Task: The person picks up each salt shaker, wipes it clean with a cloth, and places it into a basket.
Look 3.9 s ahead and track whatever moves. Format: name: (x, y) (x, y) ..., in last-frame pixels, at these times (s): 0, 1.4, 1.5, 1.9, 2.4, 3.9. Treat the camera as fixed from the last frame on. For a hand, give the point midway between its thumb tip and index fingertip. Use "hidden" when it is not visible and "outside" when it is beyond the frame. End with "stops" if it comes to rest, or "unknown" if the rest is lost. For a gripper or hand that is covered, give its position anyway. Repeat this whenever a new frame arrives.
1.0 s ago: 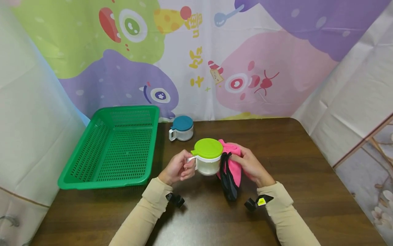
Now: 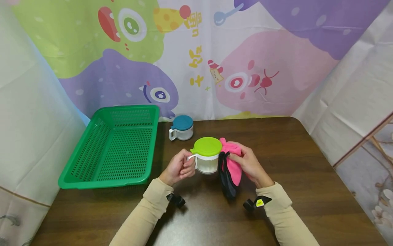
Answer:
pink and black cloth: (230, 167) (226, 169) (224, 169) (222, 169) (226, 168) (233, 166)

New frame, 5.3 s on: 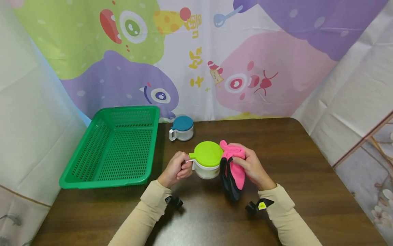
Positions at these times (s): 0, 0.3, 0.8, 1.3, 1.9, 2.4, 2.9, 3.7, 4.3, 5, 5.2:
salt shaker with green lid: (208, 159) (208, 162) (209, 165) (209, 168) (209, 166) (207, 164) (204, 163) (205, 163) (207, 167) (212, 175) (213, 177)
left hand: (185, 160) (185, 164) (184, 166) (183, 167) (184, 164) (183, 163) (180, 163) (180, 164) (181, 165) (186, 168) (187, 169)

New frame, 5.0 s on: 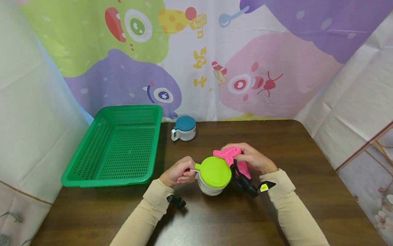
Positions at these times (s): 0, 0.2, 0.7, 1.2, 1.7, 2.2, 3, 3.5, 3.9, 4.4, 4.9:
salt shaker with green lid: (214, 176) (215, 178) (218, 181) (220, 183) (220, 183) (217, 178) (214, 170) (214, 168) (214, 170) (215, 174) (219, 177)
pink and black cloth: (236, 165) (235, 164) (229, 160) (220, 157) (218, 158) (222, 155) (230, 155) (233, 155) (232, 155) (229, 155) (224, 153)
right hand: (223, 154) (222, 155) (219, 154) (213, 156) (212, 156) (216, 152) (223, 147) (225, 146) (221, 146) (219, 146) (217, 149)

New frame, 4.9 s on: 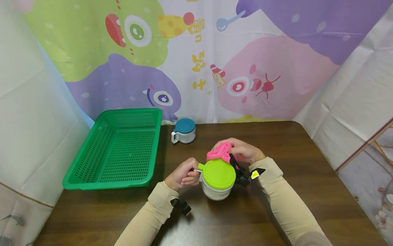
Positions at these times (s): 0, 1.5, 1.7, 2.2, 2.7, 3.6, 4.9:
salt shaker with green lid: (218, 178) (223, 183) (222, 183) (220, 179) (219, 176) (217, 173) (217, 170)
pink and black cloth: (223, 154) (219, 160) (218, 159) (216, 157) (218, 155) (225, 152) (230, 153)
right hand: (216, 150) (214, 158) (213, 158) (211, 157) (212, 155) (217, 151) (223, 147)

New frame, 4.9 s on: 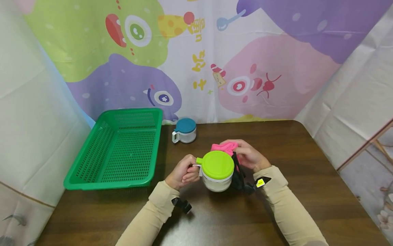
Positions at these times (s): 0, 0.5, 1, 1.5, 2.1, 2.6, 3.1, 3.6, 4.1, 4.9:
salt shaker with green lid: (217, 170) (218, 171) (217, 174) (218, 178) (220, 183) (220, 184) (221, 183) (219, 178) (217, 173) (216, 169)
pink and black cloth: (231, 153) (232, 153) (231, 155) (227, 155) (219, 158) (216, 159) (215, 159) (216, 156) (224, 152) (232, 155)
left hand: (191, 165) (191, 165) (191, 167) (192, 169) (194, 172) (194, 172) (194, 172) (193, 169) (190, 167) (190, 165)
right hand: (223, 147) (225, 147) (222, 149) (219, 152) (213, 156) (210, 157) (210, 157) (211, 153) (216, 150) (223, 147)

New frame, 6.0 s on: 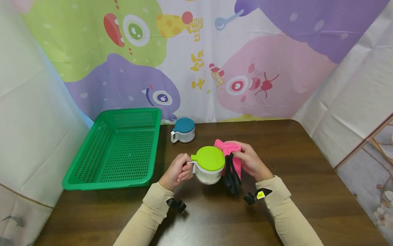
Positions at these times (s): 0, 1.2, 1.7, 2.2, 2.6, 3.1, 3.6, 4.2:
pink and black cloth: (232, 161) (229, 160) (228, 159) (229, 158) (230, 155) (224, 162) (224, 163) (220, 171)
right hand: (225, 148) (221, 152) (220, 155) (222, 152) (225, 150) (219, 159) (218, 162) (213, 167)

